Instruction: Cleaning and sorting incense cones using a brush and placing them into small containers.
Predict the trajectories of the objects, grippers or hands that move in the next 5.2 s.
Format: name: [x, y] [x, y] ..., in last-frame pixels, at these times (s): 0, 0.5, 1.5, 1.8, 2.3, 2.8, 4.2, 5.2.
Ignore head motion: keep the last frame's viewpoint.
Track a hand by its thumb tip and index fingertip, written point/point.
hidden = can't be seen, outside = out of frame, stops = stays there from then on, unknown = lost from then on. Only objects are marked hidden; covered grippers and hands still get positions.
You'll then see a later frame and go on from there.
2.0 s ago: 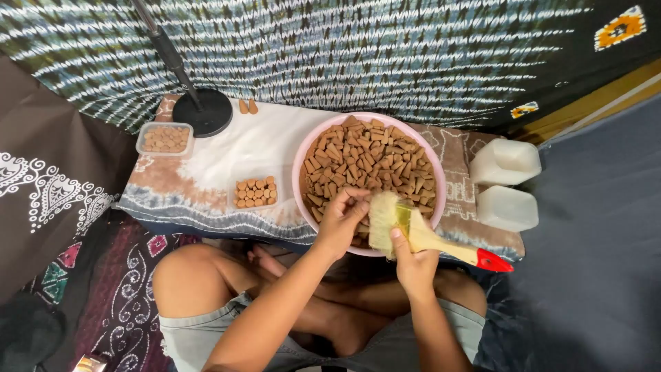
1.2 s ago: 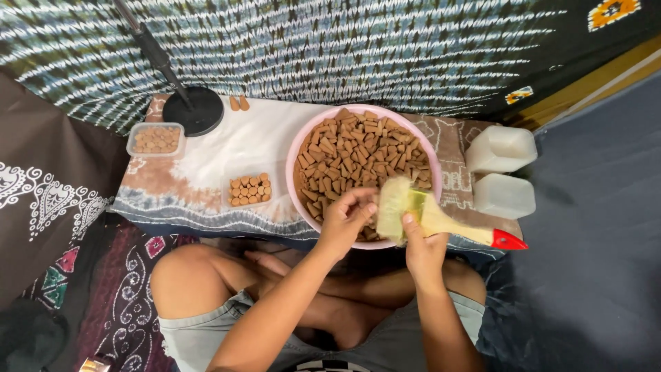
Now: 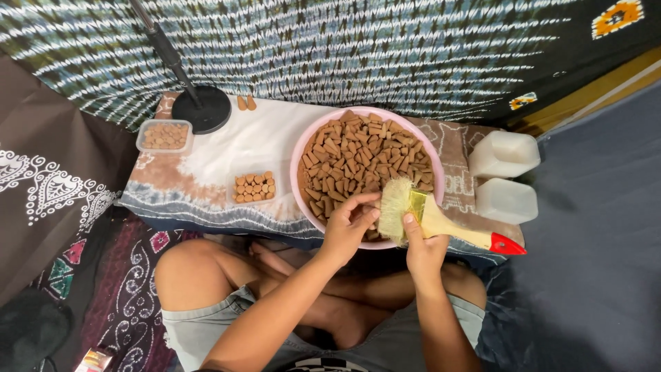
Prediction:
wide paintbrush with red-tipped wooden handle: [436, 220] [425, 227] [427, 211] [426, 211] [426, 211] [427, 212] [439, 212] [455, 212]
small brown incense cone: [377, 205] [367, 198] [225, 174] [229, 177] [223, 182] hidden hidden [235, 182]
left hand: [378, 212]/[379, 198] [370, 205]/[372, 189] [226, 175]/[232, 164] [232, 174]/[237, 171] [228, 178]/[224, 182] [228, 180]/[223, 177] [237, 170]/[232, 171] [349, 143]/[353, 133]
right hand: [403, 217]/[421, 203] [394, 225]/[412, 209] [400, 207]/[413, 196] [399, 207]/[411, 198] [397, 206]/[409, 200] [400, 207]/[410, 202] [416, 206]/[429, 199] [445, 207]/[454, 201]

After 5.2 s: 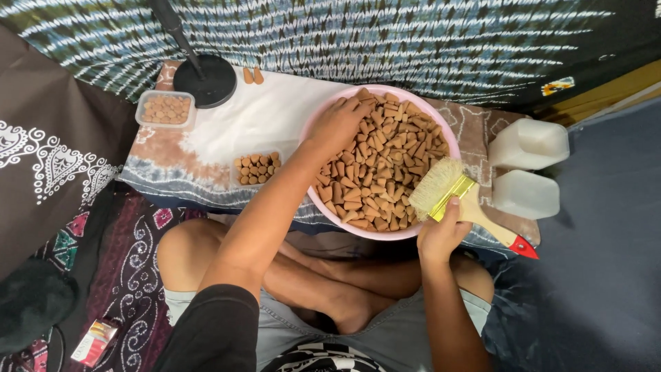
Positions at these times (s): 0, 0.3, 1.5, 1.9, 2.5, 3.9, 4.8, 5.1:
wide paintbrush with red-tipped wooden handle: [468, 204] [465, 204] [443, 210] [438, 217] [423, 218] [426, 218] [455, 210] [457, 209]
small brown incense cone: hidden [361, 121] [391, 181] [384, 178] [374, 177] [376, 180] [394, 192] [394, 196]
left hand: [360, 126]/[365, 115] [358, 128]/[365, 120] [390, 187]/[392, 178] [385, 183]/[389, 177] [375, 178]/[382, 172] [372, 183]/[380, 169] [393, 200]/[396, 185] [394, 201]/[397, 188]
right hand: [458, 198]/[468, 192] [454, 199]/[463, 191] [413, 210]/[436, 193] [410, 214]/[427, 200] [397, 218]/[411, 203] [397, 218]/[408, 205] [425, 210]/[439, 199] [426, 209]/[443, 197]

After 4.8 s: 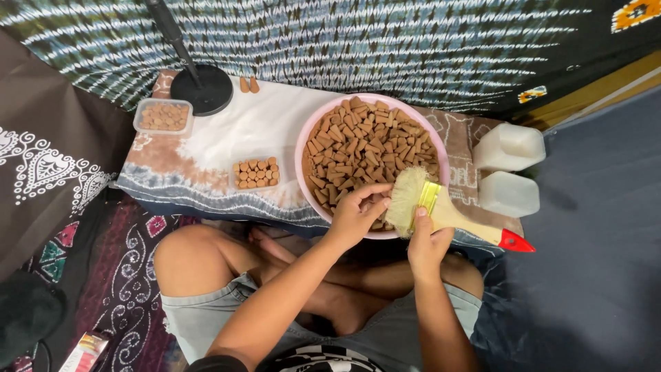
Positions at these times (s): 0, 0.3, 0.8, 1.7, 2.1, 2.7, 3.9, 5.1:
wide paintbrush with red-tipped wooden handle: [446, 210] [448, 209] [433, 221] [449, 213] [436, 220] [445, 213] [445, 216] [433, 222]
right hand: [418, 211]/[430, 200] [419, 209]/[435, 198] [407, 220]/[421, 209] [422, 213]/[434, 201] [409, 222]/[420, 211] [417, 214]/[428, 203] [417, 216]/[429, 204] [407, 217]/[421, 206]

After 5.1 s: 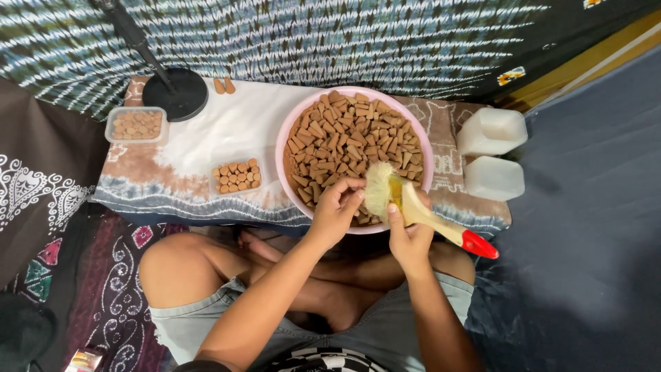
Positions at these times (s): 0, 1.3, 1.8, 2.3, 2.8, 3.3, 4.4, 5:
wide paintbrush with red-tipped wooden handle: [416, 207] [417, 197] [422, 197] [422, 195] [421, 195] [415, 195] [421, 178] [427, 182]
small brown incense cone: [362, 190] [360, 189] [361, 180] [362, 183] [360, 184] [355, 185] [306, 170] [205, 176]
left hand: [361, 193]/[366, 186] [360, 191]/[368, 180] [357, 184]/[357, 177] [357, 186]/[358, 183] [354, 184]/[359, 182] [355, 190]/[358, 180] [304, 178]/[310, 160] [209, 179]/[209, 172]
right hand: [390, 203]/[402, 192] [390, 201]/[399, 186] [394, 196]/[405, 183] [395, 194]/[405, 182] [395, 199]/[400, 188] [390, 201]/[393, 190] [398, 184]/[404, 174] [402, 183]/[413, 176]

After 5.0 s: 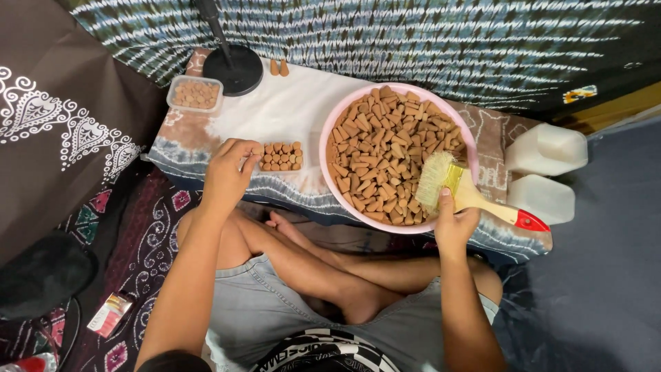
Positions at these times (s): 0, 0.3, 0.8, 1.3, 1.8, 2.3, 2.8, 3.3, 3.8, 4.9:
wide paintbrush with red-tipped wooden handle: [469, 193] [468, 192] [470, 194] [469, 195] [541, 186] [516, 179] [495, 157] stops
left hand: [257, 156]/[260, 149] [261, 158]/[252, 151] [255, 161]/[250, 151] [253, 157]/[257, 157] [252, 160]/[255, 159] [286, 179]/[294, 177] [389, 215]/[391, 210] [378, 226]/[382, 228] [375, 177]/[376, 154] [369, 179]/[368, 146]
right hand: [442, 191]/[454, 186] [442, 192]/[452, 188] [443, 193]/[453, 188] [444, 193]/[454, 188] [520, 192]/[540, 183] [501, 190]/[526, 178] [496, 174]/[503, 153] [464, 171]/[473, 155] [402, 172]/[425, 147] [380, 147]/[382, 130]

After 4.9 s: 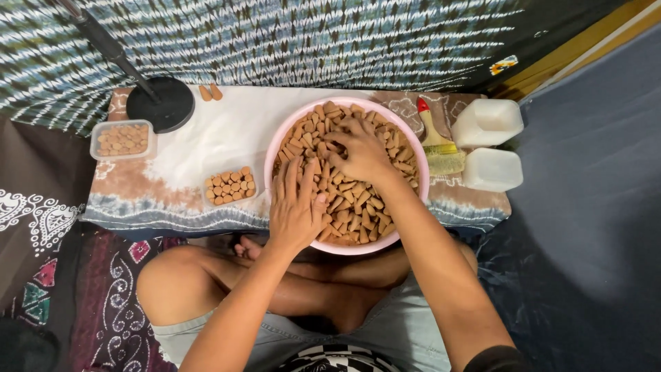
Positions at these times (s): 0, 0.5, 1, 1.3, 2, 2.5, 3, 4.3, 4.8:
left hand: [323, 193]/[314, 160] [324, 191]/[315, 159] [322, 192]/[315, 160] [322, 192]/[316, 161] [322, 194]/[313, 160] [323, 192]/[316, 160] [320, 192]/[309, 157] [324, 192]/[312, 159] [340, 182]/[321, 151]
right hand: [328, 155]/[326, 137] [380, 183]/[389, 157] [332, 196]/[326, 165] [348, 148]/[352, 121] [322, 198]/[320, 181] [343, 178]/[354, 154] [307, 159]/[302, 133] [340, 175]/[348, 150] [395, 189]/[386, 177]

